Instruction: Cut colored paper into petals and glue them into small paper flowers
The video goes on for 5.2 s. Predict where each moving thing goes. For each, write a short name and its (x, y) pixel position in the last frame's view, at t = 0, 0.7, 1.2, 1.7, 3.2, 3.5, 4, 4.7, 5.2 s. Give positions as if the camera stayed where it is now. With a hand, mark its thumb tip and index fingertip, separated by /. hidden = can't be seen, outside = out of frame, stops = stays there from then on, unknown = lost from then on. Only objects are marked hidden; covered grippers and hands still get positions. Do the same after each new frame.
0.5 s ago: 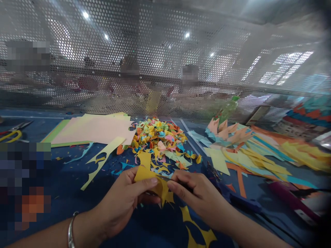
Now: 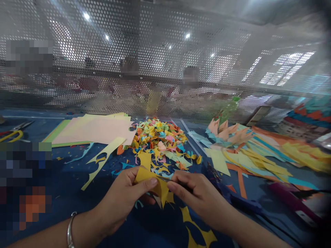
yellow paper piece: (154, 184) (155, 186) (157, 190) (158, 191) (159, 193) (160, 194) (159, 190) (163, 198) (164, 199)
left hand: (160, 179)/(160, 182) (161, 179)/(162, 184) (163, 183)/(164, 189) (164, 185)/(166, 194) (163, 185)/(166, 188) (162, 183)/(167, 188) (157, 177)/(158, 190) (162, 184)/(156, 202) (163, 183)/(157, 201)

